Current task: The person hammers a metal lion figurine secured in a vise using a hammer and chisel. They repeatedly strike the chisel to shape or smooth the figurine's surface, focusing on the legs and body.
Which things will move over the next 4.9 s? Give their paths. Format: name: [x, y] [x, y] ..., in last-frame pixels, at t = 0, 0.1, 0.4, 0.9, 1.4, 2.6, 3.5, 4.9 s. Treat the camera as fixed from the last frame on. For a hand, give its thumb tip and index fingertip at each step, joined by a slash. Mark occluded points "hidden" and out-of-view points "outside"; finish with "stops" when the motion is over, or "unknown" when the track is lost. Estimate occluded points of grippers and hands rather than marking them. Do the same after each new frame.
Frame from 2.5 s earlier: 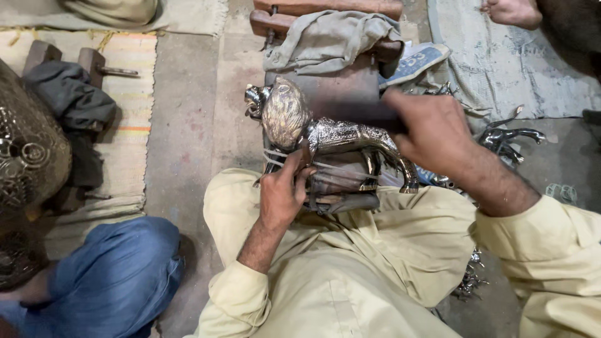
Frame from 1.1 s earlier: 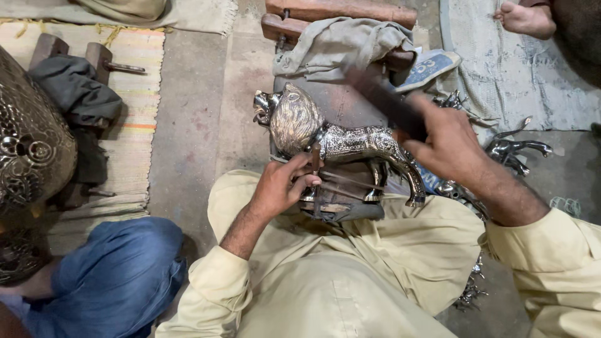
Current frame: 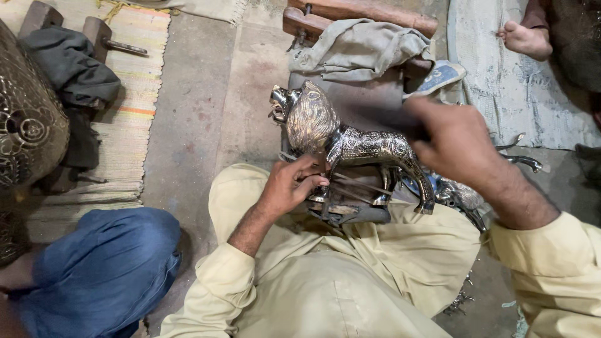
dark wooden mallet bar: [418, 124] [420, 134] [415, 141] [425, 128] [421, 130] [440, 112] [429, 111] [431, 121]
small metal chisel: [321, 167] [319, 164] [323, 167] [327, 164] [327, 165] [333, 136] [328, 136] [326, 139]
left hand: [322, 179]/[323, 164] [318, 172]/[318, 159] [326, 175]/[322, 160] [327, 176]/[326, 158] [322, 177]/[326, 161] [338, 144]/[333, 129] [328, 145]/[327, 129] [327, 153]/[320, 136]
right hand: [409, 142]/[405, 116] [415, 146]/[401, 122] [399, 157]/[401, 128] [424, 144]/[420, 117] [425, 150]/[417, 121] [429, 131]/[431, 103] [432, 127]/[430, 94] [425, 132]/[415, 99]

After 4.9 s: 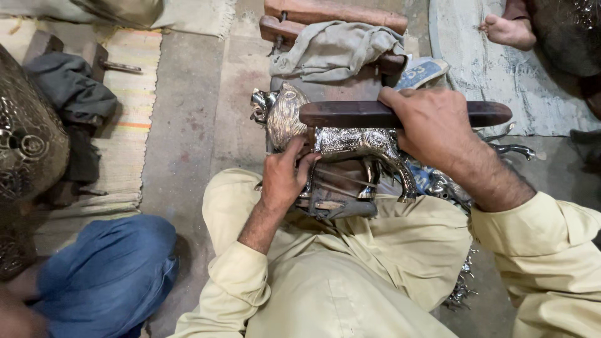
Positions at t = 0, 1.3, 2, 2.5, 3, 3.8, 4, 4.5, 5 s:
dark wooden mallet bar: [406, 114] [392, 118] [395, 119] [401, 141] [409, 130] [419, 93] [422, 92] [421, 102] [418, 103]
small metal chisel: [311, 141] [304, 153] [306, 157] [261, 148] [318, 131] [324, 135] stops
left hand: [313, 153]/[305, 138] [308, 164]/[300, 150] [304, 169]/[302, 153] [280, 160]/[271, 145] [316, 144]/[316, 122] [320, 148]/[321, 128] [318, 150]/[321, 130] [313, 151]/[319, 132] [317, 150]/[319, 137]
right hand: [401, 125]/[388, 95] [391, 127]/[380, 105] [393, 126]/[379, 105] [391, 163]/[390, 144] [393, 144]/[404, 120] [417, 119]/[411, 89] [415, 110]/[420, 84] [411, 116]/[401, 87] [414, 119]/[396, 91]

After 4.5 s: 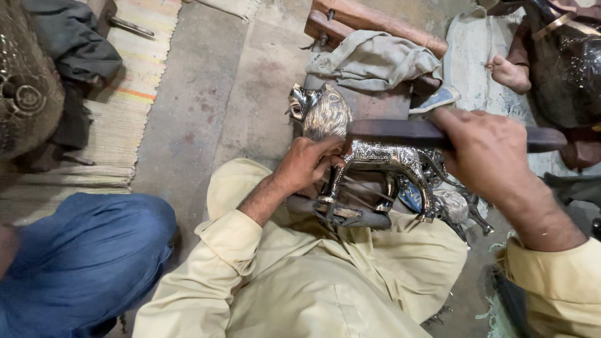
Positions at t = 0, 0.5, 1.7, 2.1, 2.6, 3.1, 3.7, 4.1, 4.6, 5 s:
dark wooden mallet bar: [455, 135] [452, 135] [444, 126] [440, 124] [438, 127] [427, 136] [436, 109] [437, 118] [433, 115] [432, 129]
small metal chisel: [346, 148] [345, 150] [341, 152] [341, 150] [305, 128] [335, 147] [338, 149] [337, 151] [337, 152] [337, 162]
left hand: [331, 159]/[342, 142] [335, 160]/[340, 146] [328, 164]/[338, 147] [332, 168]/[335, 149] [318, 152]/[317, 135] [333, 163]/[338, 146] [332, 167]/[337, 149] [333, 167]/[338, 152] [335, 168]/[339, 154] [334, 174]/[338, 163]
right hand: [441, 146]/[439, 117] [443, 149]/[433, 119] [435, 137]/[426, 112] [432, 142]/[427, 116] [428, 151]/[428, 123] [414, 153]/[415, 120] [431, 137]/[418, 104] [430, 133]/[424, 104] [427, 130]/[422, 101] [423, 141]/[414, 116]

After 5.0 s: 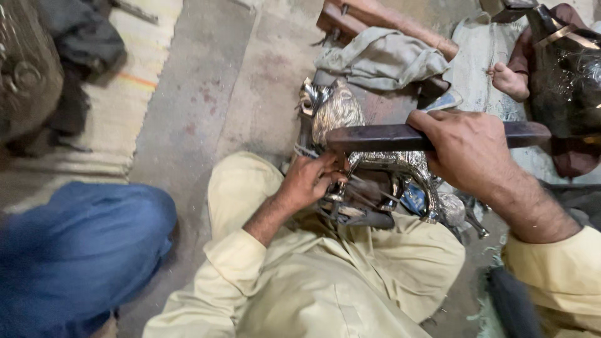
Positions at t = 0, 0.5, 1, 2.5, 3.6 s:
dark wooden mallet bar: [439, 136] [449, 136] [436, 149] [451, 141] [439, 125]
small metal chisel: [340, 162] [343, 163] [305, 142] [343, 143] [338, 141]
left hand: [335, 174]/[341, 164] [334, 175]/[344, 162] [316, 159]/[314, 143] [337, 154]/[340, 135] [338, 161]/[334, 141]
right hand: [429, 147]/[421, 122] [436, 147]/[427, 124] [420, 167]/[429, 146] [440, 150]/[440, 119] [436, 143]/[438, 114]

